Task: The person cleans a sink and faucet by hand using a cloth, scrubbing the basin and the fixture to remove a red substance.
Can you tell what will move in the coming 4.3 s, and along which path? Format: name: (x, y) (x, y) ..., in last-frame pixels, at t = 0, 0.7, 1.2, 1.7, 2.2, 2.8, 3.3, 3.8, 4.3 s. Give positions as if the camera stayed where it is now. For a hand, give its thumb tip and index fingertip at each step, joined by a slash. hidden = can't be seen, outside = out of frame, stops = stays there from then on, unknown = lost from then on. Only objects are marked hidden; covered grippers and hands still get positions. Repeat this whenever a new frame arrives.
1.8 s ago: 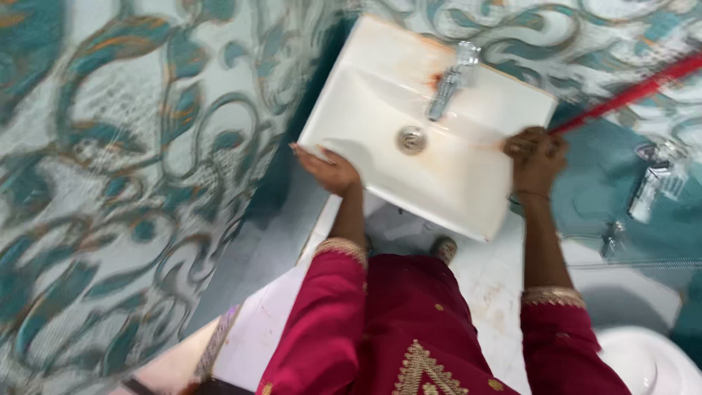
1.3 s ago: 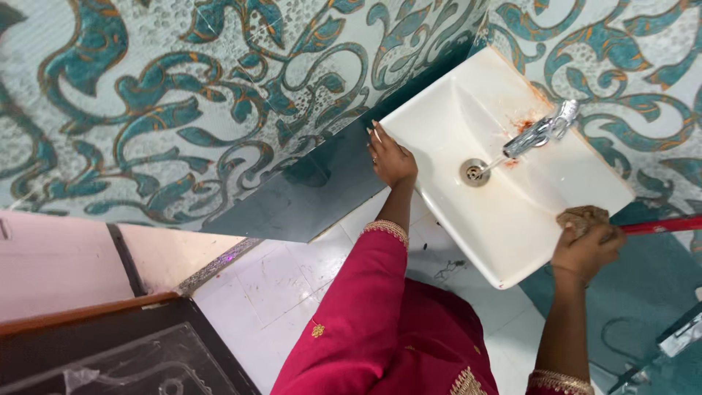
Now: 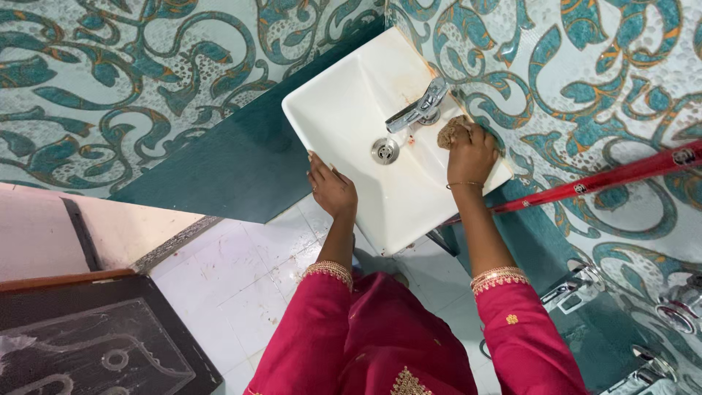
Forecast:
brown cleaning cloth: (455, 133) (440, 142) (415, 135) (418, 135) (403, 150) (380, 143) (353, 87) (383, 179) (380, 151)
right hand: (454, 141)/(459, 129) (439, 154)/(439, 140) (417, 144)/(418, 134) (418, 145)/(415, 133) (397, 167)/(394, 151) (383, 155)/(378, 142) (355, 114)/(343, 93) (383, 193)/(365, 181) (382, 171)/(374, 152)

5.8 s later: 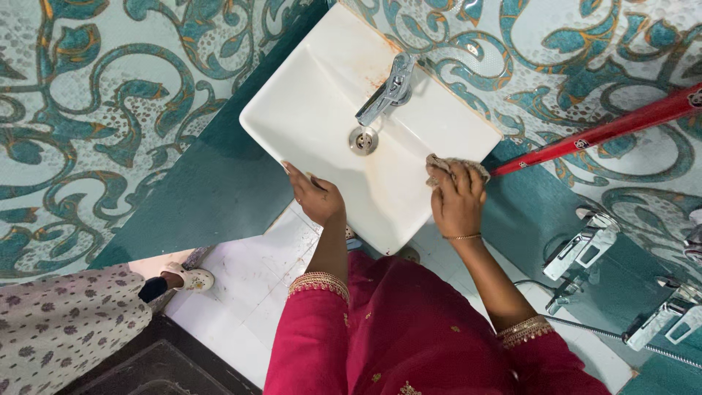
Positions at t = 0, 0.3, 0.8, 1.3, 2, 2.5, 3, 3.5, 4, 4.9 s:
brown cleaning cloth: (455, 170) (452, 133) (408, 114) (426, 86) (421, 66) (401, 58) (432, 125) (362, 128) (286, 106) (365, 153)
left hand: (314, 178)/(283, 162) (316, 180)/(284, 164) (315, 179)/(283, 162) (316, 177)/(285, 160) (316, 175)/(284, 159) (317, 175)/(286, 159) (339, 174)/(319, 150) (292, 143)/(258, 127) (275, 140)/(243, 132) (278, 139)/(247, 134)
right hand: (435, 190)/(432, 171) (443, 150)/(442, 129) (405, 128)/(401, 111) (425, 100)/(429, 75) (421, 98)/(416, 69) (415, 91)/(414, 72) (433, 164)/(432, 137) (360, 156)/(364, 123) (296, 125)/(283, 98) (359, 176)/(357, 154)

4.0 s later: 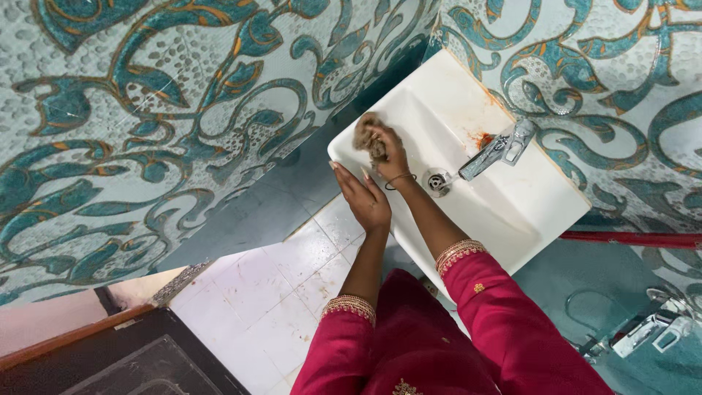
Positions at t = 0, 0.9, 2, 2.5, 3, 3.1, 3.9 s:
brown cleaning cloth: (370, 136) (435, 199) (464, 174) (474, 170) (459, 189) (467, 195) (420, 185)
left hand: (364, 176)/(334, 162) (366, 175)/(336, 163) (380, 155)/(349, 143) (390, 159)/(359, 146) (448, 214)/(448, 186) (458, 213)/(457, 186) (434, 180)/(423, 163)
right hand: (373, 155)/(371, 128) (424, 219)/(426, 198) (459, 146)/(461, 159) (469, 148)/(473, 151) (476, 182)/(471, 178) (486, 181)/(482, 177) (512, 243)/(510, 236)

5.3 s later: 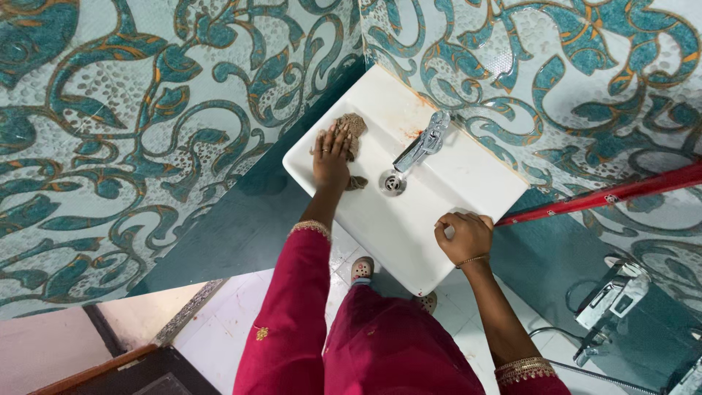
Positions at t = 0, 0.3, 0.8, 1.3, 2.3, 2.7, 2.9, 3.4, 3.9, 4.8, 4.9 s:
brown cleaning cloth: (347, 137) (389, 180) (412, 229) (413, 248) (381, 227) (405, 243) (402, 226) (401, 230) (405, 234) (366, 209) (352, 196)
left hand: (347, 160)/(350, 137) (396, 200)/(396, 183) (416, 251)/(417, 240) (435, 287)/(427, 252) (399, 271)/(407, 251) (420, 277)/(423, 244) (418, 268)/(416, 236) (420, 264)/(418, 240) (406, 259)/(412, 243) (372, 214)/(325, 215) (358, 202)/(313, 202)
right hand: (439, 224)/(441, 228) (445, 224)/(440, 226) (449, 224)/(442, 224) (448, 226)/(444, 223) (445, 215)/(444, 218) (444, 209)/(444, 213) (442, 199)/(442, 205) (441, 196)/(442, 198) (443, 196)/(443, 201) (441, 211)/(441, 214) (441, 213)/(441, 216)

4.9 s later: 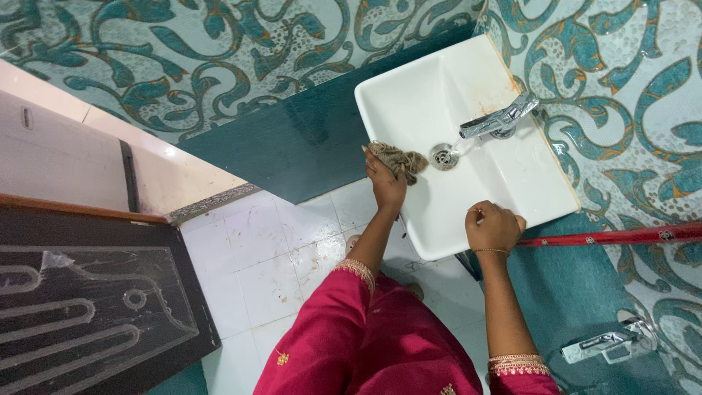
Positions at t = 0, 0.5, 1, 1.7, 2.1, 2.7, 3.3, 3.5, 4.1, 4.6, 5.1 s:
brown cleaning cloth: (399, 161) (387, 115) (413, 114) (437, 213) (420, 195) (407, 143) (348, 110) (417, 78) (435, 88) (470, 133) (473, 128)
left hand: (401, 169)/(362, 150) (375, 117)/(359, 94) (408, 108)/(414, 75) (438, 241)/(437, 213) (384, 144)/(355, 119) (369, 138)/(352, 132) (357, 139)/(355, 137) stops
right hand: (476, 212)/(474, 216) (472, 218)/(469, 221) (470, 223)/(466, 223) (442, 224)/(456, 209) (402, 199)/(426, 192) (400, 157)/(410, 130) (359, 107)/(350, 96) (411, 86)/(411, 67) (459, 73)/(463, 66) (485, 119)/(492, 116) (437, 133)/(441, 132)

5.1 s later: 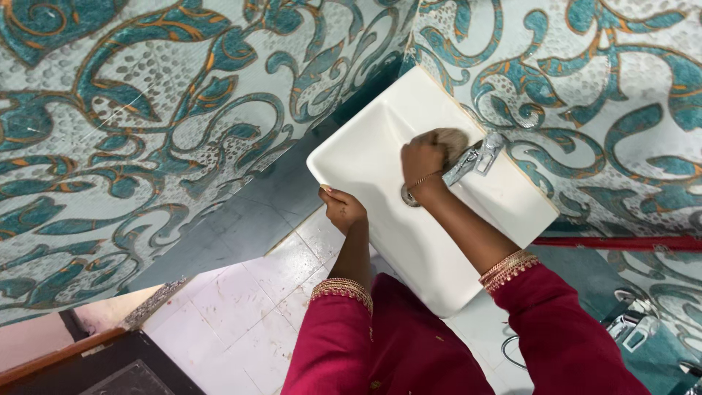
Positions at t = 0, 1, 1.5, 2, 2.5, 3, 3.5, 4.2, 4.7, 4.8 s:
brown cleaning cloth: (448, 144) (411, 217) (411, 217) (411, 217) (415, 201) (440, 187) (445, 187) (447, 183) stops
left hand: (330, 187)/(324, 184) (338, 186)/(313, 178) (443, 176)/(444, 155) (424, 174)/(426, 163) (409, 210)/(413, 198) (424, 192)/(433, 182) (428, 192)/(434, 186) stops
right hand: (413, 158)/(416, 154) (440, 180)/(435, 182) (503, 174)/(495, 182) (439, 210)/(442, 195) (419, 204)/(424, 190) (493, 114)/(513, 89) (503, 117)/(506, 94) (505, 109)/(506, 88) stops

